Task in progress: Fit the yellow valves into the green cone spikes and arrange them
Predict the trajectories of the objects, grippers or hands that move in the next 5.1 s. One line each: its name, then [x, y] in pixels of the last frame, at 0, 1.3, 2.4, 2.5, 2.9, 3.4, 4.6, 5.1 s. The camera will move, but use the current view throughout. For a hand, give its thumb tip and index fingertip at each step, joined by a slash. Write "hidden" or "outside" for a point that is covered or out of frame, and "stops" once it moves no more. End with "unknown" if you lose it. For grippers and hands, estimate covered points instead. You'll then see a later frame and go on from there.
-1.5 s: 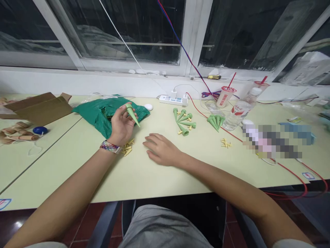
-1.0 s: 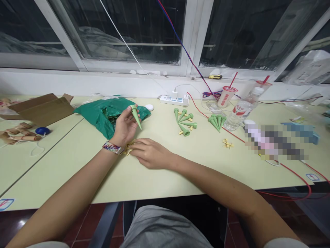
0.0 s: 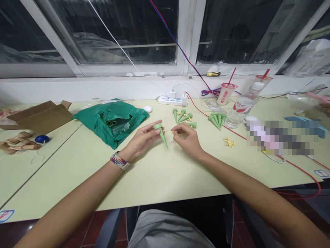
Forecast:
green cone spike: [161, 134] [162, 135] [164, 138] stops
left hand: [161, 130]/[161, 121] [163, 133]/[161, 125] [166, 137]/[160, 131] [166, 136]/[160, 132] [166, 137]/[159, 131] [168, 137]/[160, 130] [168, 138]/[162, 131] [167, 135]/[166, 128]
right hand: [174, 134]/[172, 133] [171, 135]/[167, 136] [169, 136]/[168, 139] [169, 136]/[169, 139] [168, 135]/[168, 138] [168, 134]/[169, 138] [168, 136]/[171, 143] [214, 127]/[211, 131]

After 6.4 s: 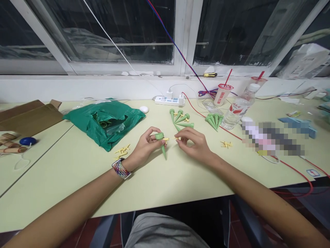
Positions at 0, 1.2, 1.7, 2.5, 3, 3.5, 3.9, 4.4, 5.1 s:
green cone spike: [162, 143] [164, 145] [164, 145] [163, 147] [164, 147] [165, 143] [167, 139] [162, 135] [166, 138]
yellow valve body: [166, 140] [169, 141] [169, 142] [169, 144] [170, 144] [170, 143] [172, 141] hidden hidden
yellow valve pin: [178, 138] [173, 141] [172, 142] [172, 144] [173, 144] [173, 144] [174, 142] hidden hidden
left hand: [166, 140]/[161, 134] [169, 144]/[165, 136] [169, 144]/[166, 137] [169, 144]/[167, 138] [169, 144]/[168, 138] [170, 145]/[168, 136] [167, 141]/[168, 135] [165, 137]/[166, 130] [165, 145]/[170, 136]
right hand: [178, 141]/[174, 139] [175, 141]/[174, 146] [173, 143]/[175, 146] [173, 146]/[174, 146] [173, 145]/[175, 151] [172, 146]/[173, 149] [174, 145]/[174, 144] [172, 147]/[170, 146] [173, 148]/[167, 143]

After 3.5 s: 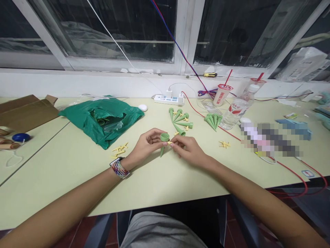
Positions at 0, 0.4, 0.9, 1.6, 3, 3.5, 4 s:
green cone spike: [164, 142] [166, 139] [160, 134] [165, 137] [168, 133] stops
left hand: [168, 144]/[166, 136] [165, 140]/[167, 134] [164, 136]/[164, 130] [163, 144]/[169, 136] stops
right hand: [170, 145]/[172, 149] [172, 145]/[172, 143] [171, 146]/[169, 146] [171, 147]/[165, 142] [173, 146]/[169, 140] [175, 145]/[169, 138] [174, 145]/[169, 137]

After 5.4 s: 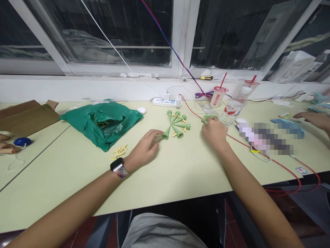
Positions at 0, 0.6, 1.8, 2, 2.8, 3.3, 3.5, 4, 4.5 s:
green cone spike: [205, 121] [205, 123] [142, 121] [118, 115] [147, 130] [156, 137] [162, 141] stops
left hand: [156, 142]/[165, 134] [155, 142]/[164, 136] [143, 121]/[141, 115] [119, 112]/[118, 108] [147, 128]/[148, 121] [158, 138]/[154, 133] [164, 144]/[159, 138] [163, 142]/[158, 136] [166, 144]/[157, 140]
right hand: [206, 125]/[206, 122] [209, 128]/[208, 128] [159, 148]/[156, 144] [136, 161]/[129, 155] [161, 158]/[151, 157] [167, 140]/[164, 138] [168, 138]/[165, 137] [169, 137]/[165, 136] [168, 138]/[168, 138]

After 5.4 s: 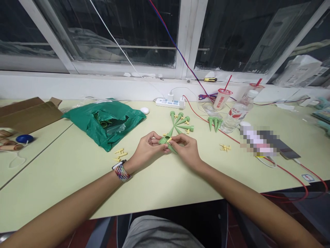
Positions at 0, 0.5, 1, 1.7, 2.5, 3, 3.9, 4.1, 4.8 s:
left hand: [171, 144]/[161, 140] [169, 142]/[162, 137] [168, 140]/[167, 133] [168, 140]/[166, 133] [169, 142]/[166, 134] [171, 144]/[168, 135] stops
right hand: [171, 141]/[171, 142] [173, 139]/[173, 139] [227, 142]/[224, 143] [219, 139]/[216, 140] [177, 142]/[177, 143] [176, 144]/[175, 142] [176, 142]/[176, 146] [176, 144]/[175, 145] [179, 142]/[180, 150]

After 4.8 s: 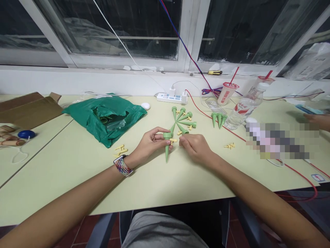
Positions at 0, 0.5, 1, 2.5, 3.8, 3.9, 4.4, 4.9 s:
green cone spike: [167, 144] [167, 145] [166, 145] [166, 144] [169, 134] [168, 135] [170, 131] [160, 123]
left hand: [171, 141]/[170, 133] [172, 142]/[172, 135] [171, 141]/[171, 134] [171, 141]/[169, 134] [163, 132]/[164, 134] [164, 134]/[165, 135] [166, 136]/[167, 129] [160, 129]/[157, 124]
right hand: [180, 139]/[181, 147] [178, 142]/[182, 147] [176, 144]/[178, 144] [174, 141]/[176, 148] [176, 140]/[178, 140] [176, 140]/[177, 140] [175, 140]/[174, 138] [179, 137]/[177, 135]

